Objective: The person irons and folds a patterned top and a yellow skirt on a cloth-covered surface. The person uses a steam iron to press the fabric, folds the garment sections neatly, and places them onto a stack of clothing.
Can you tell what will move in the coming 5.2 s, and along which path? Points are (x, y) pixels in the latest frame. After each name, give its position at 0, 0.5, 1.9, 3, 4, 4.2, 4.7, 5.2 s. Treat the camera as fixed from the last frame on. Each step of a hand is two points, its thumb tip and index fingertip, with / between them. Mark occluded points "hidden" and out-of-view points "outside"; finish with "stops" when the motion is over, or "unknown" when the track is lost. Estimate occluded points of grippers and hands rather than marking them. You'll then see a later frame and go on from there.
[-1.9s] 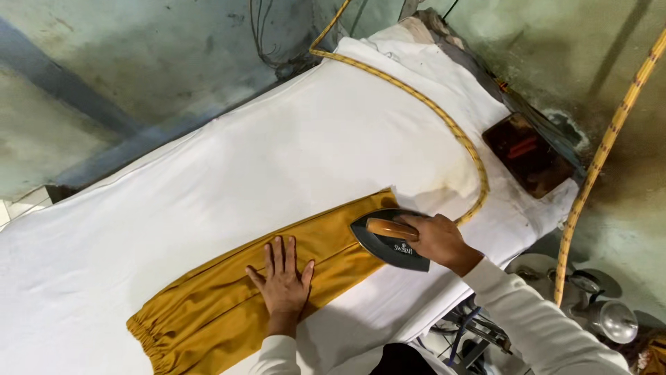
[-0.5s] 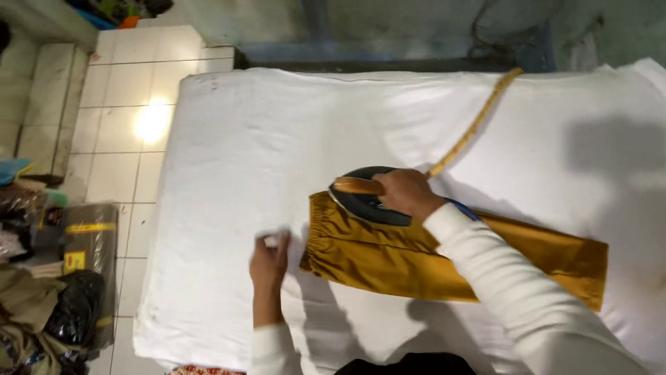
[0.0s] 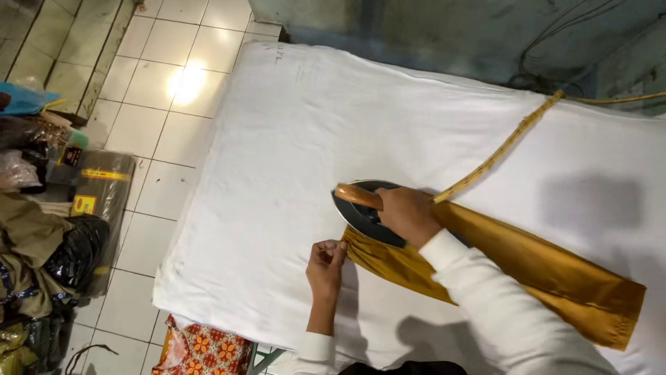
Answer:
black steam iron with wooden handle: (375, 211) (384, 240) (569, 292) outside stops
mustard yellow garment: (489, 269) (486, 266) (486, 266) (486, 266) (448, 254) stops
left hand: (342, 244)/(335, 247) (286, 277)/(286, 274) (360, 242)/(339, 204) (550, 282)/(544, 245) (502, 326)/(492, 313) (487, 323)/(476, 323) (458, 270)/(455, 256) (446, 259)/(431, 224)
right hand: (381, 210)/(380, 198) (390, 245)/(387, 235) (653, 324)/(655, 308) (612, 327)/(629, 338) (452, 260)/(478, 224) (498, 268)/(520, 240) (517, 272)/(536, 251) (509, 285)/(532, 263)

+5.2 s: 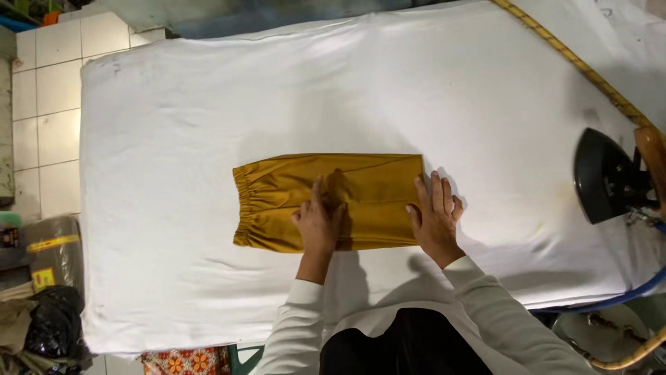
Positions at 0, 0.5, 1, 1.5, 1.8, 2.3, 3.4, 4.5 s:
black steam iron with wooden handle: (612, 175) (612, 175) (612, 175) (612, 175) (612, 175) (612, 175) (612, 175) (566, 182)
mustard yellow garment: (328, 202) (328, 202) (316, 208) (272, 206) (270, 207) (261, 205) (299, 188) (345, 190)
left hand: (343, 205)/(315, 178) (344, 201)/(327, 176) (345, 216)/(334, 188) (319, 240)/(326, 237) (261, 241)/(267, 242) (303, 222)/(259, 193) (282, 178)/(264, 162) (317, 240)/(302, 233)
right hand: (407, 207)/(417, 179) (397, 206)/(407, 183) (390, 195)/(401, 173) (238, 205)/(254, 167) (280, 214)/(276, 184) (310, 156)/(325, 151) (345, 214)/(349, 210) (577, 185)/(606, 143)

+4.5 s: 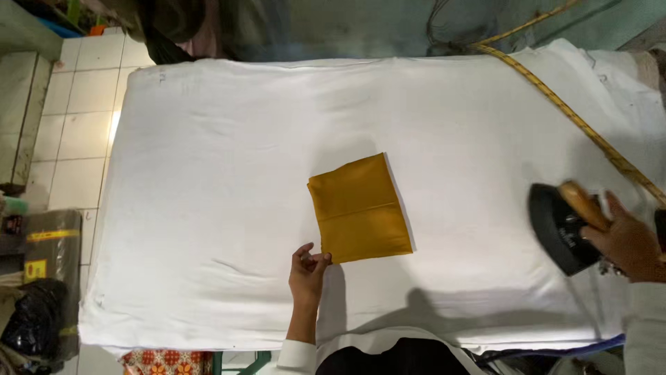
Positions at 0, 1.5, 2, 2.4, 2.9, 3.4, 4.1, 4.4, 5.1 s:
black steam iron with wooden handle: (569, 226) (496, 243) (519, 235) (511, 235) (391, 200) (425, 173) (466, 198) (474, 199) (493, 207)
mustard yellow garment: (360, 209) (363, 208) (354, 186) (379, 205) stops
small white label: hidden hidden hidden (373, 224) (373, 224) (373, 224) hidden hidden (435, 223)
left hand: (327, 256)/(313, 248) (336, 220)/(317, 218) (362, 191)/(355, 168) (386, 256)/(388, 232) (391, 274)/(381, 241) (345, 268)/(342, 255) (429, 217)/(382, 176) (424, 219)/(383, 177) (436, 222)/(407, 182)
right hand: (580, 229)/(606, 192) (507, 253)/(515, 217) (520, 234)/(543, 201) (518, 239)/(524, 213) (399, 204)/(396, 198) (428, 172)/(425, 168) (465, 203)/(470, 177) (472, 205)/(478, 177) (493, 219)/(502, 195)

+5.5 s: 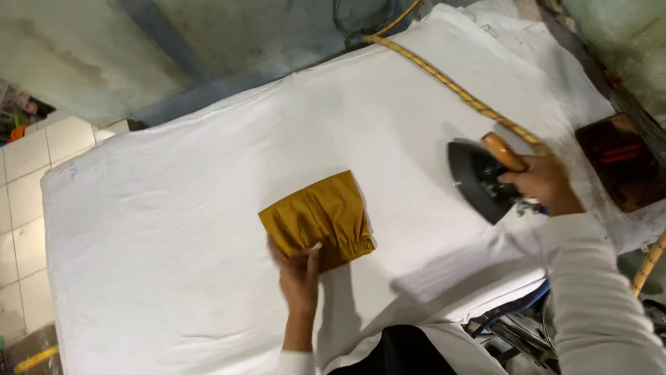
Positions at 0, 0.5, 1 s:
black steam iron with wooden handle: (487, 177) (534, 172) (595, 166)
small white label: (317, 246) (309, 258) (340, 269)
left hand: (316, 249)/(269, 233) (307, 268)/(267, 260) (332, 271)/(324, 278)

